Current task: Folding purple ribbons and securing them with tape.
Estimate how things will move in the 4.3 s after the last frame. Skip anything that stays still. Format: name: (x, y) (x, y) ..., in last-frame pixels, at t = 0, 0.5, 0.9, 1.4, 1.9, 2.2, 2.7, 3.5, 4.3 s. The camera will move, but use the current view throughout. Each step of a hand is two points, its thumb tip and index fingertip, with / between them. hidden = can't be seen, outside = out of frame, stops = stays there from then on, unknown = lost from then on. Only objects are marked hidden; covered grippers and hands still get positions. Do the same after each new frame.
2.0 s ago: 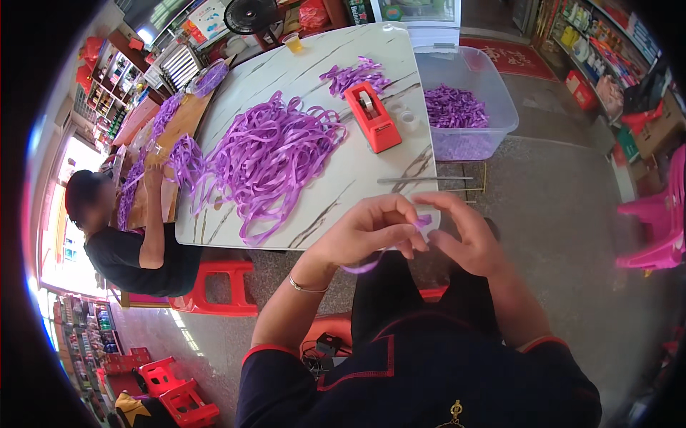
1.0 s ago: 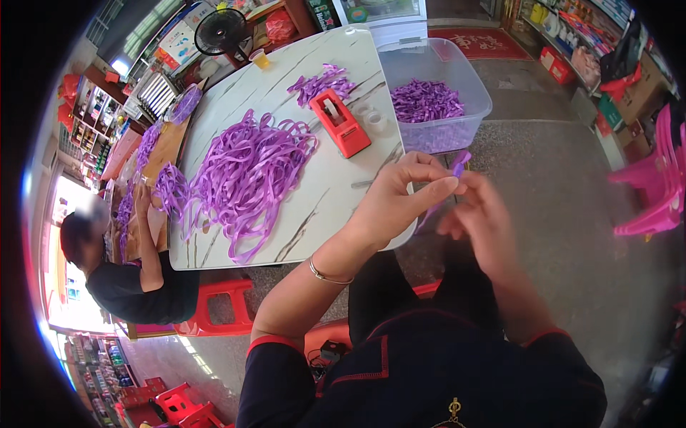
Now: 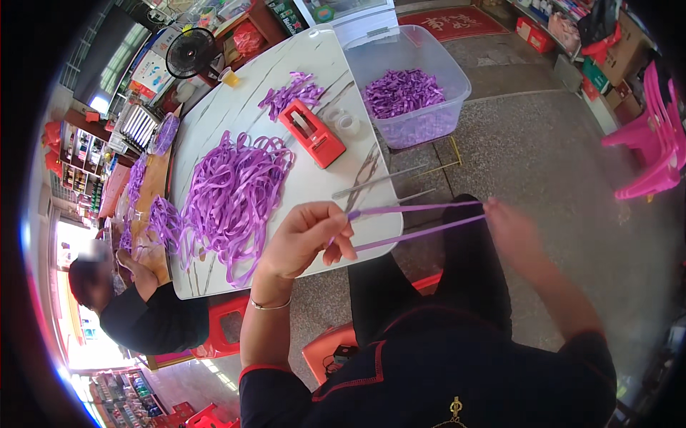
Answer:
purple ribbon loop: (418, 218) (428, 207) (430, 253) (412, 268) (444, 212) (433, 167) (412, 188) (421, 230) (433, 250)
left hand: (341, 215)/(344, 233) (344, 225)/(349, 224) (389, 246)/(393, 237) (404, 249)/(403, 264) (395, 202)/(396, 195) (391, 171)/(392, 164) (402, 169)/(397, 167) stops
right hand: (492, 219)/(491, 210) (495, 204)/(498, 186) (445, 222)/(434, 225) (424, 254)/(427, 257) (458, 200)/(456, 208) (426, 179)/(420, 182) (412, 190)/(406, 194) (439, 285)/(434, 287) (457, 332)/(455, 326)

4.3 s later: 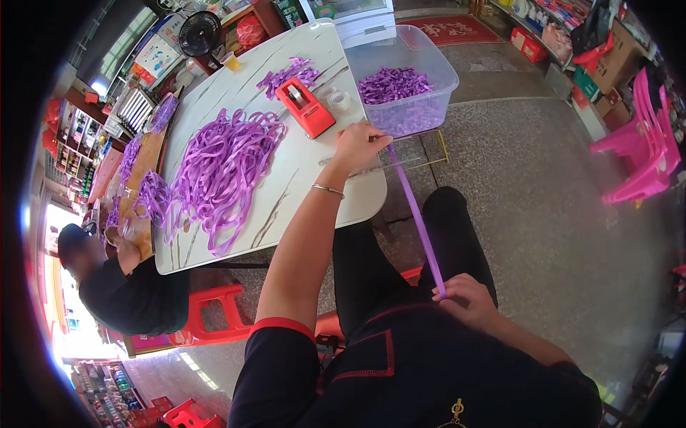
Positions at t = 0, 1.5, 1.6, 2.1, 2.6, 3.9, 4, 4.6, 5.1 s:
purple ribbon loop: (417, 219) (414, 189) (409, 163) (379, 115) (409, 170) (392, 151) (394, 158) (396, 162) (396, 155)
left hand: (389, 142)/(383, 140) (392, 146)/(388, 146) (391, 147)/(386, 148) (379, 138)/(375, 141) (396, 140)/(394, 139) (384, 140)/(380, 142) (386, 145)/(384, 144) (389, 148)/(384, 147) (382, 171)/(395, 172)
right hand: (442, 305)/(439, 298) (440, 251)/(416, 225) (420, 159)/(398, 145) (362, 61)/(352, 70) (394, 151)/(393, 160) (387, 123)/(381, 132) (390, 136)/(386, 144) (402, 175)/(401, 177) (402, 175)/(399, 180)

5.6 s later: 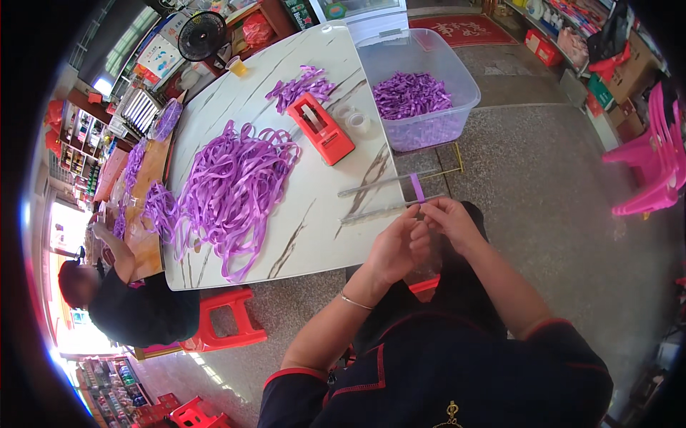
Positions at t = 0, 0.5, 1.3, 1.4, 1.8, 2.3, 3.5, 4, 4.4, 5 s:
piece of clear tape: hidden hidden (331, 144) (340, 157) (354, 151) (412, 181) (431, 177) hidden hidden hidden
right hand: (424, 205)/(423, 210) (347, 123)/(349, 123) (336, 152)/(339, 154) (342, 155)/(345, 155) (349, 146)/(355, 141) (408, 180)/(415, 181) (431, 169)/(440, 178) (421, 189)/(410, 186) (420, 190)/(415, 193) (436, 176)/(429, 184)

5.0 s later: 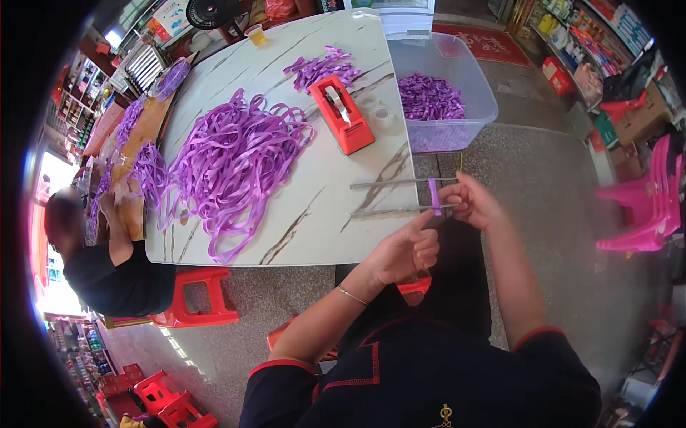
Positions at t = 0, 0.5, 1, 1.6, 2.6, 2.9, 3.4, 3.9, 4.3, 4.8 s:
purple ribbon loop: (434, 197) (433, 198) (433, 198) (432, 192) (429, 198) (429, 198) (478, 221) (443, 214) (415, 211) (279, 73)
left hand: (424, 235)/(441, 212) (422, 233)/(437, 212) (423, 233)/(439, 212) (423, 236)/(439, 210) (422, 234)/(439, 212) (427, 226)/(445, 220) (455, 225)/(463, 206) (433, 220)/(435, 213) (403, 213)/(404, 204) (291, 118)/(286, 110)
right hand: (451, 184)/(442, 191) (432, 192)/(425, 197) (428, 190)/(421, 201) (434, 196)/(449, 199) (436, 186)/(425, 186) (434, 178)/(421, 186) (479, 208)/(460, 195) (456, 224)/(449, 203) (433, 221)/(430, 209) (375, 265)/(374, 257)

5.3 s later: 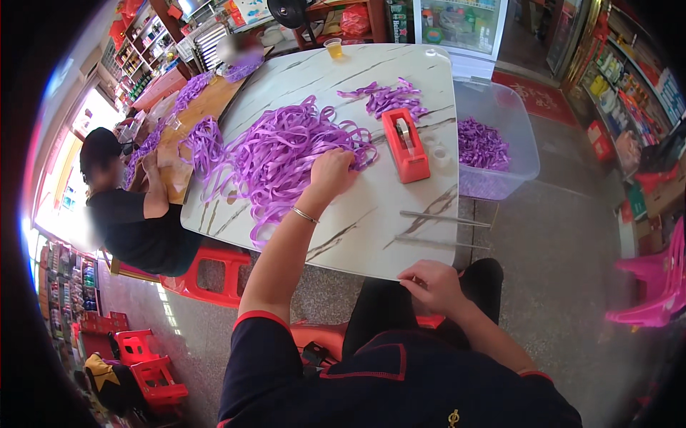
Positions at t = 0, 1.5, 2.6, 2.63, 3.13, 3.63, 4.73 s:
purple ribbon loop: (352, 163) (264, 75) (167, 116) (153, 124) (355, 303) (435, 292) (486, 266)
left hand: (353, 171)/(350, 164) outside outside unknown
right hand: (406, 283)/(406, 277) (408, 279)/(408, 275) (358, 169)/(364, 174) (355, 170)/(363, 173) (396, 228)/(357, 220) (458, 283)/(460, 271) (495, 259)/(497, 250)

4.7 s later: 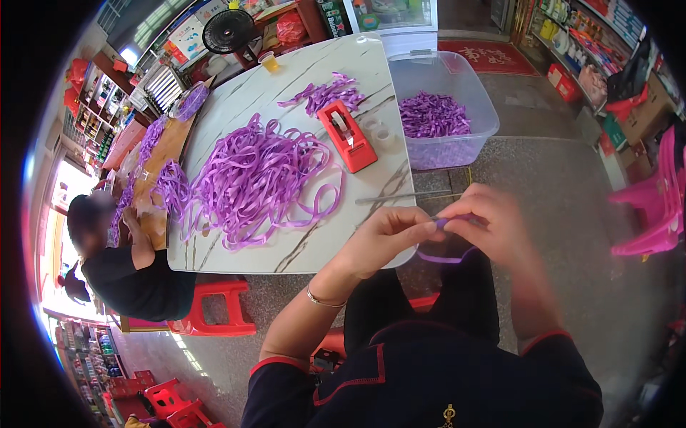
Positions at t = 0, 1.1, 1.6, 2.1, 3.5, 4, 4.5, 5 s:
purple ribbon loop: (442, 235) (438, 229) (463, 225) (475, 226) (465, 233) (434, 198) (432, 210) (440, 264)
left hand: (431, 225)/(440, 239) (422, 187)/(431, 207) (425, 221)/(424, 238) (403, 228)/(404, 239) (410, 196)/(410, 190) (425, 184)/(423, 181) (431, 192)/(424, 187) (430, 185)/(421, 184)
right hand: (450, 225)/(448, 216) (440, 294)/(438, 288) (515, 222)/(514, 213) (521, 229)/(546, 197) (471, 208)/(467, 215) (442, 205)/(437, 212) (436, 227)/(429, 231) (442, 338)/(439, 337)

